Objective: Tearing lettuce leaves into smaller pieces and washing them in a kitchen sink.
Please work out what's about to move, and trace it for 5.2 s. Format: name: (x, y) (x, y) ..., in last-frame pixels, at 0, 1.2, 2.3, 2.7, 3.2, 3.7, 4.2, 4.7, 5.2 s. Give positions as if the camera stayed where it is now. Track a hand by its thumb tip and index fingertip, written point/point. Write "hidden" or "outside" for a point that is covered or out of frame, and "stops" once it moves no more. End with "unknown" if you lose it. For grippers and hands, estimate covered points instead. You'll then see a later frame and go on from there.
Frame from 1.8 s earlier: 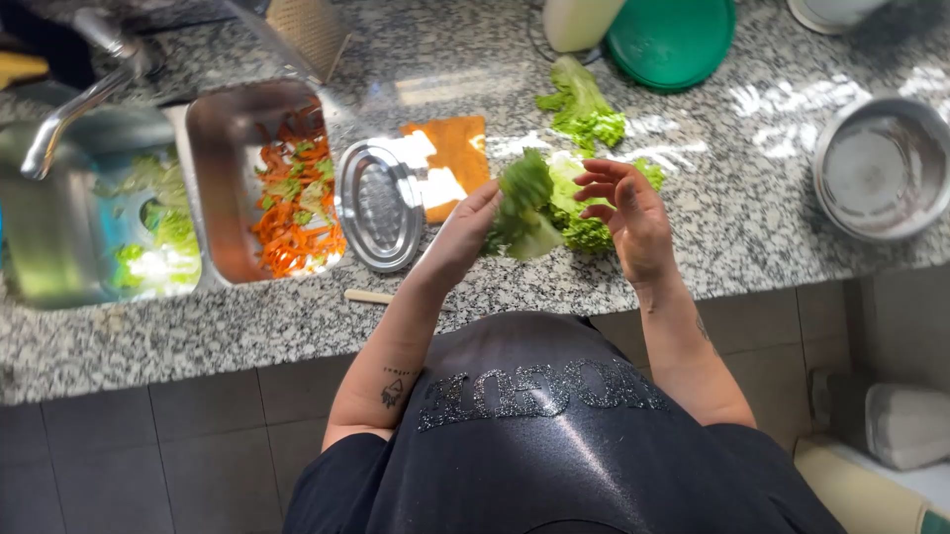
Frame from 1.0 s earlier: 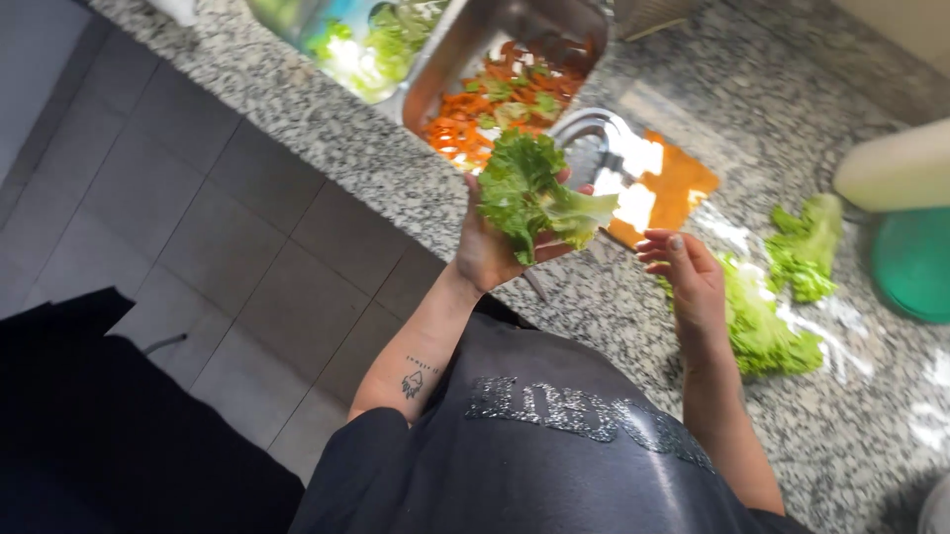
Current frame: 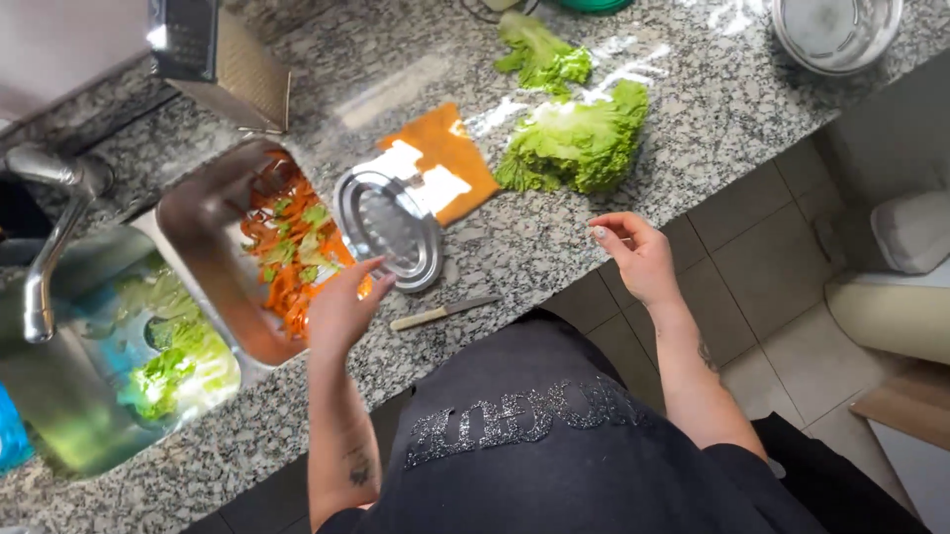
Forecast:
head of green lettuce: (579, 144) (589, 119) (565, 132) stops
broad lettuce leaf: hidden hidden hidden hidden hidden hidden (51, 402) (89, 412) (20, 455)
left hand: (397, 278)/(384, 261) (563, 142)/(567, 126) (399, 307)/(399, 296) (39, 444)/(54, 432) (116, 390)/(114, 387) (94, 436)/(76, 431) (40, 431)/(30, 390) (7, 444)/(48, 443) outside
right hand: (595, 229)/(594, 219) (610, 135)/(615, 83) (541, 157)/(540, 151) (382, 232)/(376, 233) (239, 385)/(226, 373) (96, 447)/(75, 428) (54, 381)/(76, 358) (86, 379)/(97, 364) (59, 428)/(81, 394)

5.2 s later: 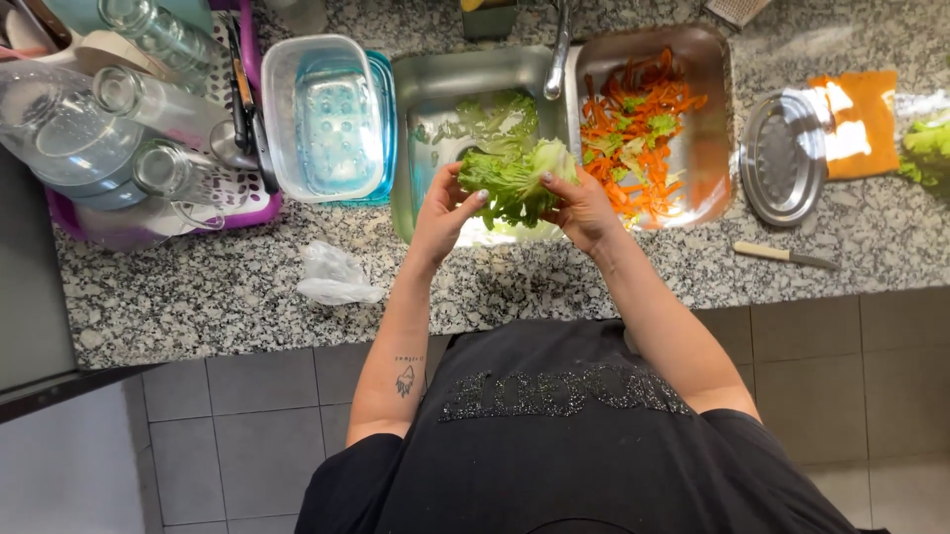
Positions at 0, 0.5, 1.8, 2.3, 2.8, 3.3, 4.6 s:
pile of torn lettuce pieces: (494, 122) (494, 122) (489, 150) (481, 152) (487, 143) stops
left hand: (488, 196)/(475, 169) (517, 206)/(511, 188) (463, 200)/(452, 188) (439, 201)/(434, 182) (444, 193)/(442, 186) (471, 189)/(469, 173) (460, 187)/(456, 174)
right hand: (545, 176)/(547, 161) (533, 182)/(542, 156) (501, 101)/(495, 100) (499, 96)/(500, 91) (576, 149)/(575, 142) (508, 166)/(507, 164) (552, 153)/(564, 148)

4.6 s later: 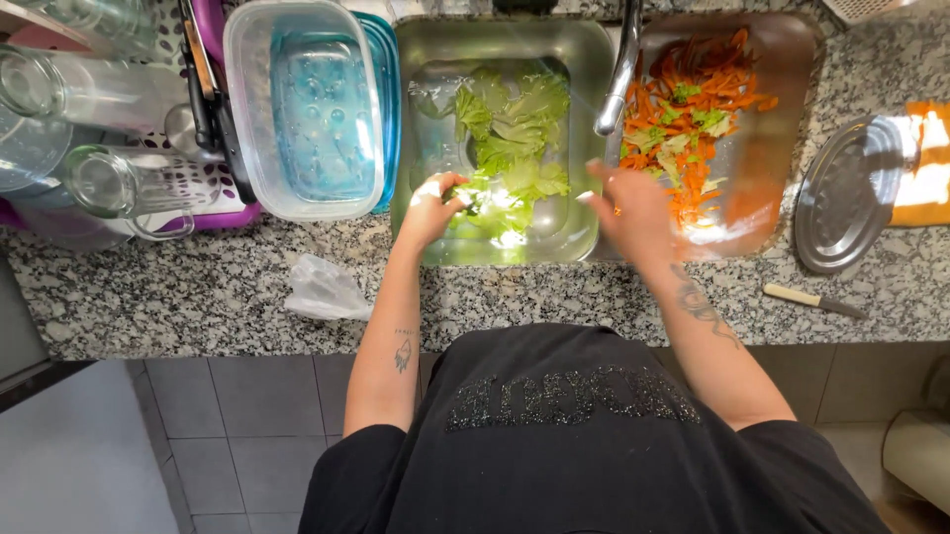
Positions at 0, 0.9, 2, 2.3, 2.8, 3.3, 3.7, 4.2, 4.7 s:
pile of torn lettuce pieces: (508, 156) (508, 159) (508, 145) (513, 150) (519, 215) (505, 219) (518, 227) (502, 220) (497, 225)
left hand: (470, 204)/(466, 185) (446, 213)/(442, 199) (470, 190)/(469, 191) (481, 98)/(444, 72) (545, 237)/(544, 203) (475, 160)/(468, 147) (504, 213)/(501, 190) (467, 214)/(448, 177) (510, 255)/(490, 248)
right hand: (584, 195)/(599, 192) (581, 181)/(582, 167) (525, 199)/(521, 177) (537, 173)/(531, 149) (509, 140)/(499, 105) (515, 170)/(518, 148) (491, 152)/(489, 146) (518, 166)/(511, 147) (499, 250)/(522, 232)

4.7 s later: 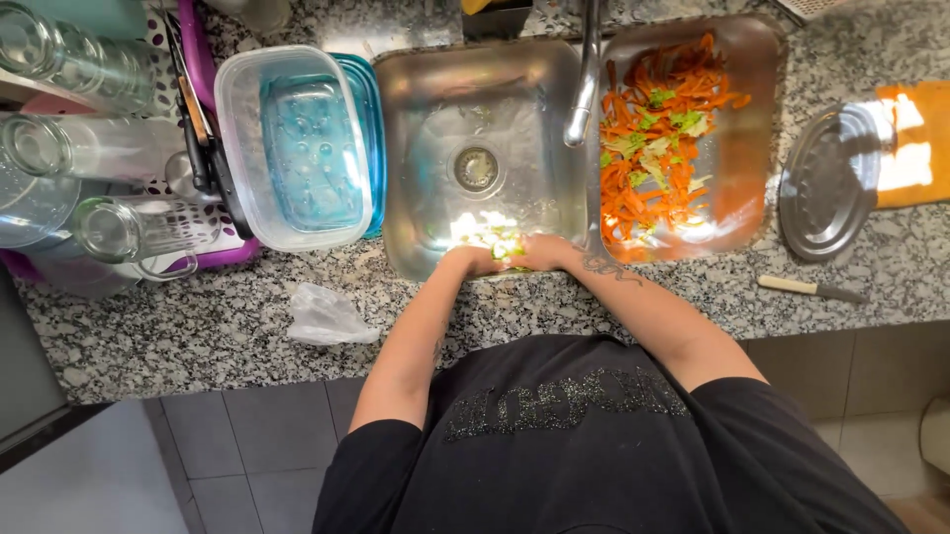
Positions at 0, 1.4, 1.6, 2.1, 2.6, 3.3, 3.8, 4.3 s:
pile of torn lettuce pieces: (493, 242) (498, 210) stops
left hand: (507, 270)/(488, 265) (474, 317)/(473, 298) (475, 319)/(472, 297) (472, 309)/(470, 294) (502, 293)/(504, 280) (697, 355)/(696, 336) outside outside
right hand: (496, 265)/(518, 246) (559, 307)/(553, 289) (558, 304)/(554, 283) (567, 286)/(563, 277) (599, 227)/(590, 216) (865, 387)/(869, 376) outside outside

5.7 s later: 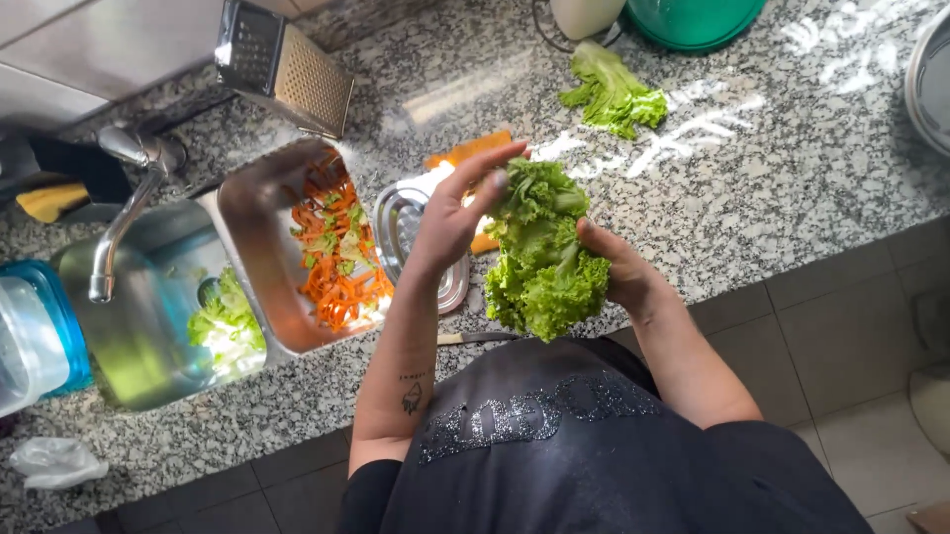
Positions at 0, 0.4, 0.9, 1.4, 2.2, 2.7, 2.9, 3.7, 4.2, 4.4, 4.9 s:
head of green lettuce: (542, 249) (549, 260) (555, 267) (587, 225) (600, 216) (598, 211) (597, 209) (598, 201) (612, 201) (610, 206) (596, 214)
small lettuce scrap: hidden hidden hidden hidden hidden hidden hidden (537, 217) (326, 264) (329, 279) (337, 307)
left hand: (508, 177)/(523, 144) (444, 186)/(486, 165) (473, 201)/(479, 187) (528, 225)/(513, 196) (529, 225)/(535, 227) (551, 210)/(542, 219) (550, 206)/(548, 217) (544, 229)/(535, 226) (363, 299)/(344, 277) (351, 301)/(341, 295) (607, 256)/(583, 161)
right hand: (585, 211)/(542, 231) (583, 202)/(523, 220) (611, 243)/(589, 241) (578, 248)/(595, 192) (591, 256)/(556, 242) (591, 241)/(572, 252) (588, 246)/(576, 244) (560, 246)/(547, 198) (609, 197)/(626, 147) (622, 192)/(634, 151) (593, 232)/(614, 187)

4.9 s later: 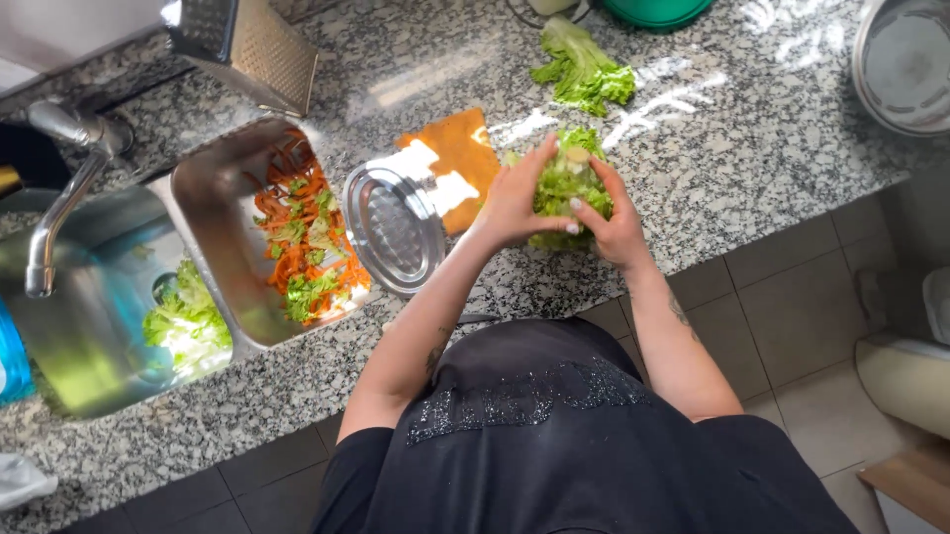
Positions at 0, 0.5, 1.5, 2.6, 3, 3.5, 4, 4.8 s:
head of green lettuce: (570, 187) (589, 202) (385, 25) (394, 74) stops
long-stemmed lettuce leaf: (582, 70) (582, 70) (582, 70) (558, 137) (535, 207) (477, 259) (349, 320) (168, 413)
small lettuce leaf: (512, 201) (512, 201) (512, 201) hidden hidden hidden hidden (284, 407)
left hand: (582, 228)/(555, 133) (593, 253)/(574, 151) (450, 53)/(417, 2) (435, 236)/(423, 218) (519, 249)/(502, 200) (452, 316)/(438, 257) (224, 391)/(210, 366) (131, 459)/(118, 460)
right hand: (568, 203)/(587, 158) (569, 229)/(600, 164) (527, 171)/(541, 151) (584, 134)/(588, 121) (571, 215)/(566, 195) (482, 263)/(498, 238) (330, 348)/(349, 320) (297, 425)/(296, 378)

